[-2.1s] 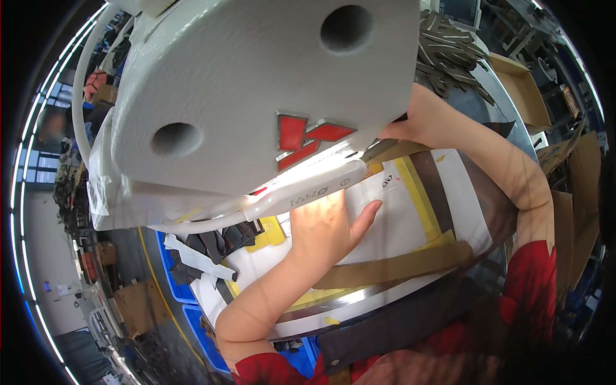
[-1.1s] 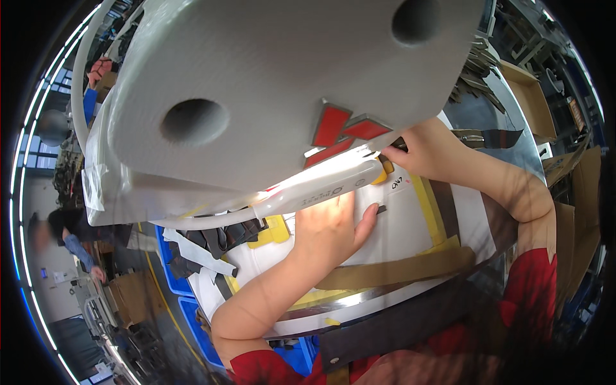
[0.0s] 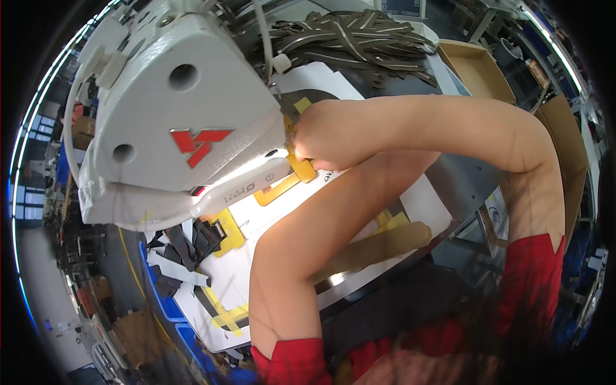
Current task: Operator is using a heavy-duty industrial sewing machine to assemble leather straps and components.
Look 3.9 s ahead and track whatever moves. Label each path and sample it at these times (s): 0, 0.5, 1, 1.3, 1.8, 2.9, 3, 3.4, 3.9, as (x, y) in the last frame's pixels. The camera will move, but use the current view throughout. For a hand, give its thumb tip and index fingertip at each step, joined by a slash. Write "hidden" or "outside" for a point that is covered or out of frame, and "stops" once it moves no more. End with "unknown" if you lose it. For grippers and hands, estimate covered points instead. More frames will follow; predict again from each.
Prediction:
sewn zipper strap with tan and black strips: (372, 148) (342, 181) (314, 211) (321, 237) (288, 232) (332, 233) stops
left hand: (457, 136)/(459, 126) (444, 132)/(447, 128) (266, 269)/(274, 264) (257, 326)/(260, 301) (176, 324)/(163, 324) (282, 199)/(274, 183) (290, 203)/(284, 179) (303, 205)/(293, 172) (297, 202)/(287, 176)
right hand: (320, 161)/(320, 154) (324, 162)/(312, 160) (327, 161)/(313, 159) (330, 157)/(312, 156) (330, 156)/(311, 156) (317, 187)/(299, 165) stops

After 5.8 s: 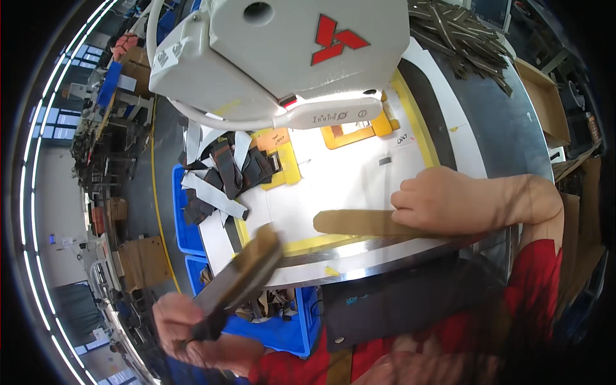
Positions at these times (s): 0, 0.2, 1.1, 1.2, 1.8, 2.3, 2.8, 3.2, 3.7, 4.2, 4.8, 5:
sewn zipper strap with tan and black strips: (236, 279) (195, 307) hidden hidden hidden hidden hidden hidden hidden hidden hidden hidden
tan leather strip: (380, 222) (373, 224) (407, 148) (407, 146) (394, 107) (396, 107) (431, 100) (431, 100) (442, 88) stops
dark olive zipper strip: hidden hidden hidden hidden hidden hidden hidden (461, 7) (468, 127) (455, 131) (395, 130) (402, 119)
left hand: (199, 362)/(187, 319) (170, 341)/(168, 323) (378, 169)/(373, 170) (375, 167)/(371, 167) (382, 180)/(386, 148) (379, 180)/(371, 135) (377, 172)/(363, 134) (377, 172)/(372, 147) (385, 165)/(390, 138) (372, 162)/(379, 143) (365, 154)/(370, 133) (365, 156)/(365, 137)
right hand: (414, 223)/(413, 217) (408, 224)/(408, 224) (427, 134)/(432, 136) (428, 132)/(432, 129) (386, 120)/(391, 117) (386, 118)/(392, 113) (446, 58)/(462, 60) (460, 12)/(470, 11) (418, 152)/(403, 138) (387, 170)/(392, 160) (400, 140)/(397, 131) (394, 126)/(391, 118)

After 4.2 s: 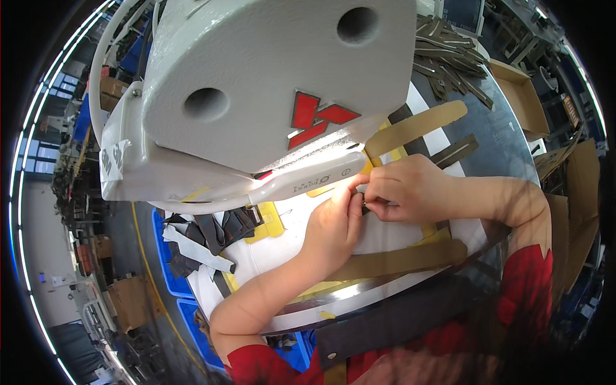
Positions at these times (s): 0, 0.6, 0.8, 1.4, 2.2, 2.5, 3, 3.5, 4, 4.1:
dark olive zipper strip: (445, 157) (380, 162) (387, 148) (391, 149) hidden hidden hidden (455, 153) stops
left hand: (358, 199)/(363, 177) (349, 190)/(354, 168) (349, 191)/(348, 172) (351, 195)/(346, 172) (309, 206)/(304, 196) (192, 203)/(189, 197) (181, 185)/(178, 179) (313, 197)/(308, 193) (315, 172)/(304, 160) (311, 180)/(302, 169)
right hand: (374, 206)/(379, 196) (386, 172)/(382, 162) (378, 156)/(375, 147) (385, 150)/(381, 147) (383, 177)/(373, 157) (378, 173)/(383, 162) (377, 177)/(370, 156) (371, 179)/(366, 157) (367, 181)/(355, 160) (366, 181)/(350, 158)

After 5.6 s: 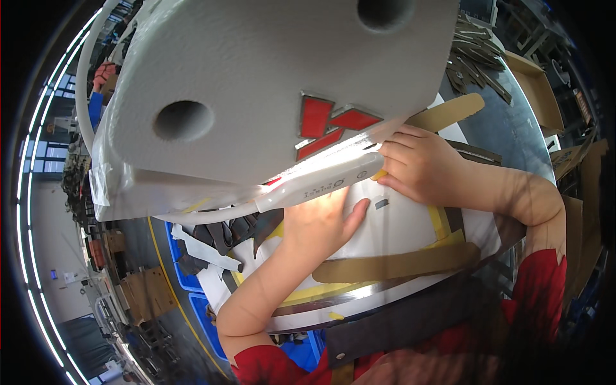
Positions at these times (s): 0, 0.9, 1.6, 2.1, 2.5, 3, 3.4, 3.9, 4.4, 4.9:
tan leather strip: (445, 114) (446, 101) (453, 119) (469, 242) (414, 200) (382, 216) (394, 204) (390, 171) (399, 144) (396, 147)
dark olive zipper strip: (470, 151) (463, 126) (390, 177) (467, 261) (415, 170) (387, 194) (422, 211) (400, 151) (403, 127) (402, 120)
black fabric strip with grey backing: (268, 226) (253, 224) (274, 221) (446, 171) (500, 90) (498, 106) (498, 105) (497, 100) stops
left hand: (362, 204)/(352, 167) (356, 185)/(343, 162) (346, 196)/(336, 191) (413, 232)/(409, 199) (379, 216)/(367, 206) (377, 208)/(372, 191) (375, 213)/(371, 205) (376, 207)/(374, 174) (375, 210)/(369, 169) (375, 202)/(363, 163)
right hand: (385, 182)/(371, 154) (381, 164)/(368, 142) (409, 180)/(403, 156) (454, 217)/(381, 200) (490, 100)/(471, 114) (391, 197)/(388, 182) (410, 218)/(416, 201) (403, 150)/(396, 141) (404, 127)/(395, 112) (397, 120)/(402, 106)

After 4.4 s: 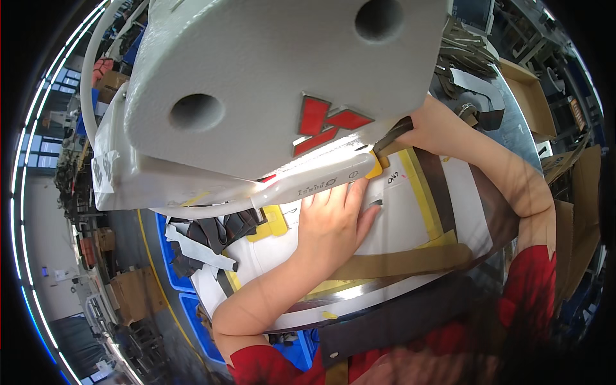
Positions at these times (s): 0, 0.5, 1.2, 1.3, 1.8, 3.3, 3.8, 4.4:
tan leather strip: (393, 147) (390, 150) (379, 155) (378, 155) (382, 159) hidden (367, 202) (359, 205)
dark olive zipper strip: (397, 131) (396, 124) (391, 131) (387, 134) (393, 139) hidden (386, 190) (380, 200)
black fabric strip with grey backing: (489, 101) (493, 103) (496, 108) (497, 108) (491, 104) (478, 235) (305, 282) (275, 290)
left hand: (368, 212)/(363, 172) (368, 203)/(357, 165) (373, 200)/(350, 154) (373, 201)/(350, 156) (365, 199)/(352, 164) (452, 213)/(471, 209) (291, 328)/(294, 291) (236, 275)/(237, 282)
right hand: (398, 131)/(389, 117) (391, 124)/(397, 111) (375, 137)/(378, 129) (372, 140)/(375, 130) (383, 140)/(382, 131) (378, 154)/(366, 145) (383, 155)/(372, 150) (385, 153)/(370, 149)

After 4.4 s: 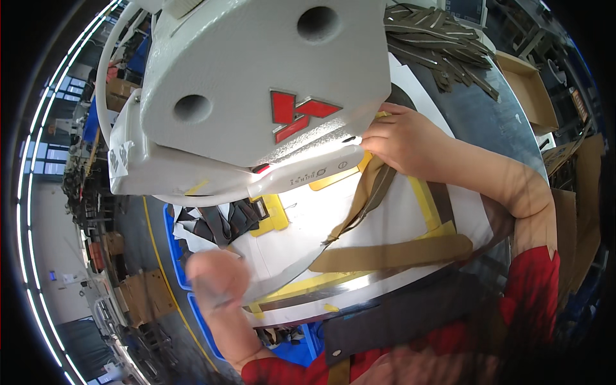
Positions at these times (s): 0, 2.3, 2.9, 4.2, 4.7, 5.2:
tan leather strip: (360, 194) (379, 204) (368, 192) hidden hidden hidden
dark olive zipper strip: (379, 190) (396, 194) (385, 196) hidden hidden hidden
black fabric strip with grey backing: (279, 274) (350, 226) (346, 213) hidden hidden hidden
tan leather strip: (395, 255) (395, 255) (395, 255) (366, 260) (417, 176) (386, 134)
left hand: (243, 258)/(244, 266) (364, 195)/(352, 157) (352, 184)/(340, 158) (226, 320)/(204, 302) (380, 201)/(375, 198) (375, 203)/(376, 173)
right hand: (386, 147)/(372, 143) (378, 176)/(368, 149) (373, 162)/(360, 139) (395, 240)/(386, 235) (449, 163)/(436, 149) (379, 150)/(384, 145)

